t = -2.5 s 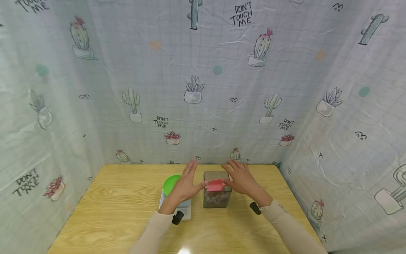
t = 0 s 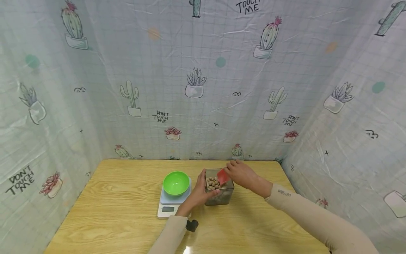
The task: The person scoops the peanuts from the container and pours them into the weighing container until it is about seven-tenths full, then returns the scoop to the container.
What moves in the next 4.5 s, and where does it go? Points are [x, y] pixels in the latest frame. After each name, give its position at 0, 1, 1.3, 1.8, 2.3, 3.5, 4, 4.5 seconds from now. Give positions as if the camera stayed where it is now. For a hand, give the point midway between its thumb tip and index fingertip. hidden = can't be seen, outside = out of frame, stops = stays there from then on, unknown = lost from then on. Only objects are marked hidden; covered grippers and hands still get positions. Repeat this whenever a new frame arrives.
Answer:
pink plastic scoop: [223, 176] [221, 180] [219, 179] [217, 181] [218, 180] [225, 172] [220, 167] [208, 167]
left hand: [211, 179] [212, 179] [211, 179] [211, 179] [211, 180] [207, 172] [192, 168] [173, 173]
right hand: [228, 174] [228, 176] [223, 178] [223, 181] [223, 180] [231, 173] [226, 169] [214, 169]

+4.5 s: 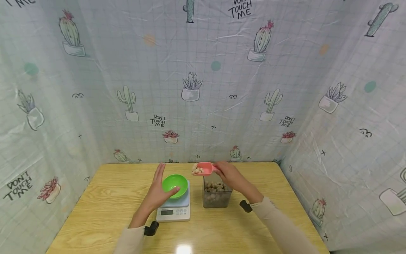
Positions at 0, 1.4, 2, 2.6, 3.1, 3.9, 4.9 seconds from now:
pink plastic scoop: [205, 169] [183, 181] [184, 176] [191, 171] [204, 172] [220, 176] [221, 179]
left hand: [171, 176] [168, 187] [167, 187] [161, 181] [170, 177] [206, 182] [209, 181]
right hand: [211, 171] [189, 178] [191, 174] [199, 171] [212, 173] [229, 178] [228, 176]

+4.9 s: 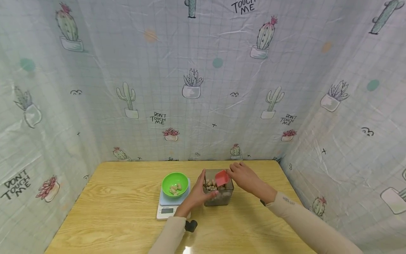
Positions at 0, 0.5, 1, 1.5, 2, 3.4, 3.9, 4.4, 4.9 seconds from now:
right hand: [229, 175] [227, 175] [223, 177] [219, 180] [221, 180] [223, 181] [223, 180] [228, 180] [230, 175]

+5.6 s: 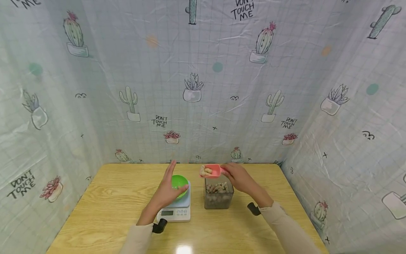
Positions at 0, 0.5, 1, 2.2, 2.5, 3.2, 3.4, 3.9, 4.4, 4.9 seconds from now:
pink plastic scoop: [213, 170] [198, 172] [190, 178] [185, 177] [188, 174] [204, 172] [209, 172] [223, 177] stops
left hand: [181, 173] [171, 182] [170, 187] [170, 188] [169, 185] [178, 178] [186, 177] [207, 179] [211, 182] [211, 182]
right hand: [219, 172] [204, 173] [196, 177] [190, 176] [194, 173] [211, 174] [217, 175] [230, 179] [233, 181] [229, 176]

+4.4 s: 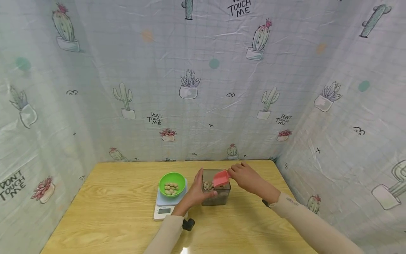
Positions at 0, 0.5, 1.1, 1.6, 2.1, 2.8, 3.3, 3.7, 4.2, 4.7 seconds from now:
pink plastic scoop: [221, 178] [221, 176] [215, 178] [216, 180] [215, 179] [216, 182] [218, 179] [219, 179] [217, 181] [213, 182]
right hand: [230, 177] [226, 173] [219, 175] [220, 176] [220, 175] [221, 179] [223, 177] [223, 175] [223, 180] [218, 181]

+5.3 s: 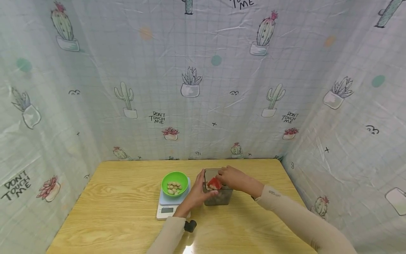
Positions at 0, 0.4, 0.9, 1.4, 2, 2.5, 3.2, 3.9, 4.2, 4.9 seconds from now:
pink plastic scoop: [215, 183] [216, 186] [215, 184] [217, 182] [221, 179] [224, 173] [218, 170] [198, 171] [190, 174] [185, 179]
left hand: [209, 179] [209, 180] [209, 180] [209, 180] [209, 180] [208, 176] [192, 171] [170, 177] [169, 182] [168, 185]
right hand: [220, 182] [220, 185] [219, 185] [224, 182] [229, 179] [232, 174] [226, 171] [206, 172] [197, 174] [191, 177]

